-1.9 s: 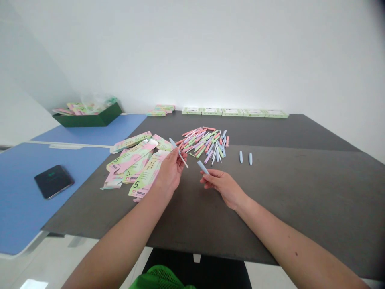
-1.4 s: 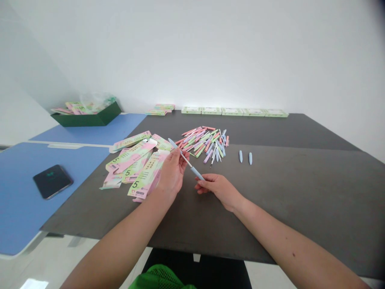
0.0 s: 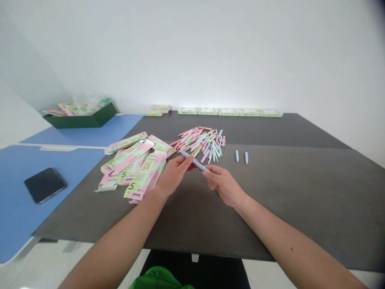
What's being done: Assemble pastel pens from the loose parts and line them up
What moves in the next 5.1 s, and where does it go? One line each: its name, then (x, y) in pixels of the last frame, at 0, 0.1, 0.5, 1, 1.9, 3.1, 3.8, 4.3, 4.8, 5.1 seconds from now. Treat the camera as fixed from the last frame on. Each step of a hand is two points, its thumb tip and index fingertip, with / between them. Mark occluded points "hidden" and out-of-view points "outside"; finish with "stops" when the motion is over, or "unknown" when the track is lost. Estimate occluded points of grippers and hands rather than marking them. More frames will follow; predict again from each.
light blue pen front section with refill: (187, 157) (187, 157) (188, 159) (191, 160) (191, 159) (193, 160) (180, 157) (184, 158) (200, 158) (247, 143)
light blue pen barrel: (202, 167) (205, 170) (201, 167) (208, 170) (203, 169) (211, 180) (206, 167) (205, 170) (209, 164) (253, 151)
left hand: (195, 158)/(198, 164) (195, 159)/(198, 165) (197, 161)/(201, 166) (197, 162)/(202, 164) (198, 162)/(203, 163) (199, 163)/(206, 166) (189, 156)/(196, 159) (189, 156)/(196, 160) (198, 163)/(202, 169) (197, 164)/(201, 171)
right hand: (203, 173)/(199, 172) (203, 175)/(201, 171) (205, 171)/(204, 170) (204, 172)/(205, 171) (206, 171)/(201, 176) (209, 166)/(200, 178) (219, 171)/(204, 164) (217, 174)/(202, 165) (212, 166)/(207, 162) (253, 156)/(250, 151)

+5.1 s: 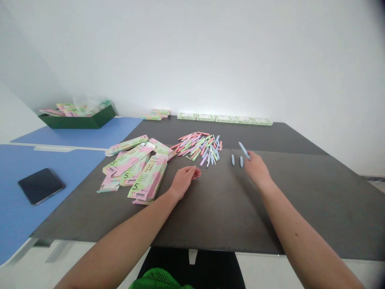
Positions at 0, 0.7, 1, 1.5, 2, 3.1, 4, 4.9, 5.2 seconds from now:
light blue pen front section with refill: (242, 148) (254, 160) stops
light blue pen barrel: (248, 156) (250, 161) (251, 164) (252, 169) stops
lilac pen barrel: (203, 161) (203, 161) (203, 161) (201, 164) (199, 164) (199, 164) (195, 160) stops
white ink refill: hidden hidden hidden hidden hidden (206, 157) (206, 157) (214, 164) (212, 163)
left hand: (197, 166)/(201, 173) (197, 167)/(202, 173) (197, 167)/(201, 172) (196, 167)/(200, 172) (197, 167)/(201, 172) (194, 161)/(199, 164) (189, 160)/(193, 161) stops
right hand: (248, 160)/(245, 156) (253, 165)/(259, 164) (235, 159)/(234, 161) (204, 164)/(203, 165) (200, 166)/(201, 166) (204, 168)/(202, 164) (221, 159)/(219, 156) (218, 175)/(219, 175) (218, 174)/(218, 177)

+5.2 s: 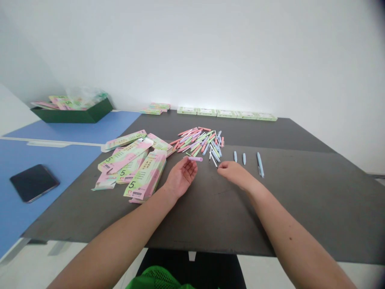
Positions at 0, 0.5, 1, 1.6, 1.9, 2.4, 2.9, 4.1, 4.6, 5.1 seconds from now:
lilac pen barrel: (196, 159) (188, 155) (189, 156) (191, 158) (194, 159) (200, 166) (196, 161) (197, 161) (197, 161) (193, 159)
white ink refill: (214, 161) (211, 165) (211, 165) (212, 167) (212, 168) (206, 168) (204, 161) (204, 162) (204, 162) (201, 160)
small metal pen spring: hidden hidden hidden hidden hidden hidden hidden hidden (217, 165) (222, 159)
right hand: (220, 171)/(219, 175) (229, 182)/(231, 182) (230, 183)/(231, 184) (232, 183)/(232, 184) (230, 182)/(231, 183) (220, 175)/(221, 180) (221, 161)/(219, 161) (219, 165)/(219, 166) (218, 168)/(220, 169) (226, 160)/(224, 163)

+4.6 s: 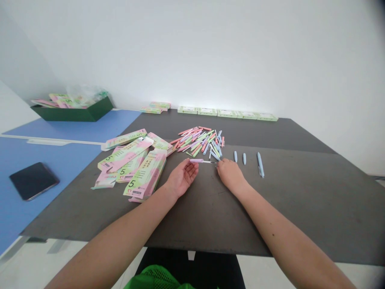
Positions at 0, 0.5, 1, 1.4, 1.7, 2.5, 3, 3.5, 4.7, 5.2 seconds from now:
lilac pen barrel: (197, 161) (193, 158) (193, 158) (194, 159) (194, 159) (196, 159) (199, 161) (208, 163) (225, 184) (225, 182)
white ink refill: (205, 161) (201, 159) (201, 159) (202, 160) (202, 160) (205, 161) (208, 161) (216, 160) (224, 166) (225, 163)
small metal pen spring: (217, 165) (222, 159) (218, 162) (217, 163) (218, 163) (217, 164) (216, 161) hidden hidden hidden
left hand: (190, 160)/(193, 161) (185, 158)/(189, 159) (185, 157)/(188, 158) (185, 157)/(189, 158) (185, 157)/(189, 158) (187, 157)/(191, 159) (191, 159)/(194, 160) (200, 165)/(205, 167) (194, 147)/(195, 141) (193, 144)/(192, 146)
right hand: (218, 167)/(220, 168) (226, 159)/(224, 162) (222, 164)/(220, 162) (222, 164)/(219, 164) (223, 164)/(220, 164) (222, 166)/(219, 166) (217, 164)/(214, 162) (222, 158)/(215, 159) (225, 153)/(220, 158) (225, 153)/(220, 157)

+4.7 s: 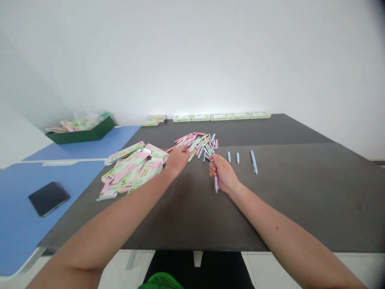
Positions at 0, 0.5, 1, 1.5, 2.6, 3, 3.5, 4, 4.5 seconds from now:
lilac pen barrel: (217, 184) (217, 182) (217, 183) (217, 184) hidden hidden hidden hidden (204, 172)
lilac pen front section: hidden hidden hidden (191, 149) (193, 160) (183, 151) (187, 156) (191, 158) (195, 164)
left hand: (188, 152)/(188, 147) (188, 150)/(188, 152) (193, 152)/(189, 152) (194, 150)/(193, 152) (190, 159)/(194, 159) (180, 152)/(184, 150) (187, 156)/(189, 157) (193, 159)/(194, 161) (203, 170)/(204, 171)
right hand: (213, 155)/(211, 160) (214, 155)/(211, 159) (213, 155)/(210, 160) (212, 155)/(209, 161) (200, 168)/(199, 175) (201, 166)/(196, 170) (202, 166)/(196, 170) (200, 168)/(198, 175) (202, 178)/(201, 157)

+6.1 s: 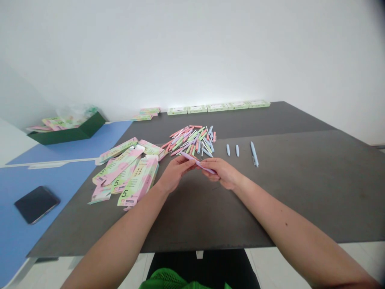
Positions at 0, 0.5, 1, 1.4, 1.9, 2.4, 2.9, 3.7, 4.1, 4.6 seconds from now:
lilac pen barrel: (208, 169) (200, 164) (204, 163) (203, 164) (206, 169) (204, 165) (203, 159) (200, 158) (196, 158) (224, 139)
lilac pen front section: (189, 157) (188, 156) (187, 157) (188, 158) (188, 158) (188, 159) (186, 155) (184, 153) (180, 155) (214, 135)
left hand: (195, 161)/(197, 161) (195, 160)/(196, 161) (194, 159)/(195, 160) (195, 160)/(195, 161) (196, 162)/(197, 162) (196, 162)/(197, 162) (184, 154)/(185, 155) (182, 153)/(184, 153) (187, 156)/(188, 156) (191, 158)/(192, 157)
right hand: (199, 164)/(197, 170) (198, 164)/(197, 168) (199, 166)/(199, 165) (199, 165)/(199, 169) (197, 165)/(197, 171) (196, 167)/(200, 171) (212, 152)/(197, 155) (208, 160)/(198, 156) (203, 159)/(199, 156) (229, 141)/(227, 138)

